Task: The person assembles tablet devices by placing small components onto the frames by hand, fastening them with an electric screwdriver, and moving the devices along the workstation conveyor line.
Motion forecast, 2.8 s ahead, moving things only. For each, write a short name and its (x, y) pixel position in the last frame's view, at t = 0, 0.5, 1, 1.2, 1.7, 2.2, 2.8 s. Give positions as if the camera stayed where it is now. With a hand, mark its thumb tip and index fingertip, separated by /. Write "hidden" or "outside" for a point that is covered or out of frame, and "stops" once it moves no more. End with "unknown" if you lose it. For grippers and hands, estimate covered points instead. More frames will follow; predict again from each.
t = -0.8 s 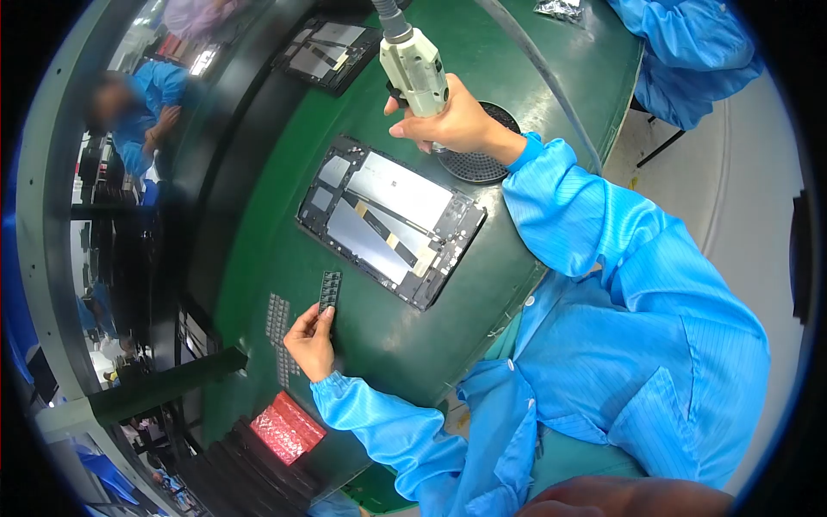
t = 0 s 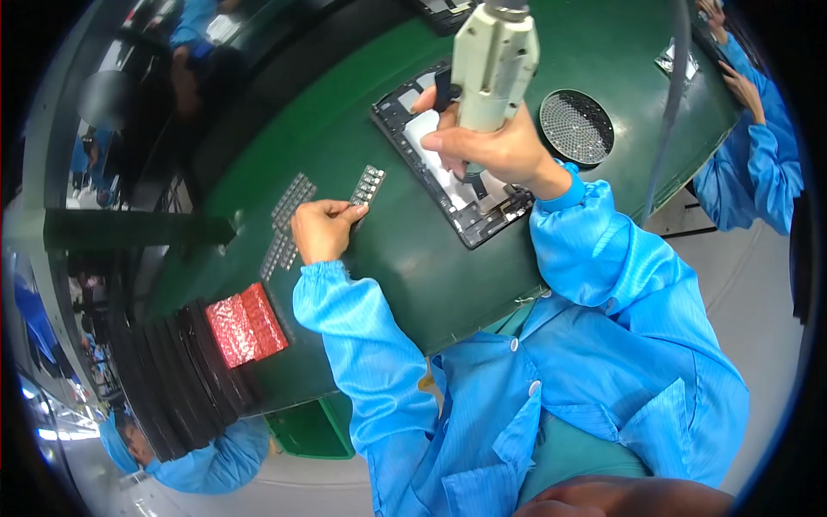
white electric screwdriver: (492, 75) (422, 108) (420, 129) (465, 89) (539, 69) (456, 123) (475, 101)
open tablet with black frame: (450, 155) (450, 155) (450, 155) (450, 155) (389, 120) (325, 60) (381, 16)
short strip of small components: (367, 190) (352, 217) (350, 220) (350, 220) (350, 220) hidden hidden
left hand: (360, 209)/(347, 207) (347, 236)/(336, 228) (325, 213)/(310, 209) (379, 194)/(365, 190) (435, 175)/(420, 153) (402, 83)/(399, 54) (373, 44)/(370, 17)
right hand: (427, 141)/(423, 107) (384, 175)/(378, 150) (387, 189)/(378, 160) (404, 154)/(400, 122) (488, 108)/(485, 79) (475, 166)/(455, 132) (498, 138)/(493, 130)

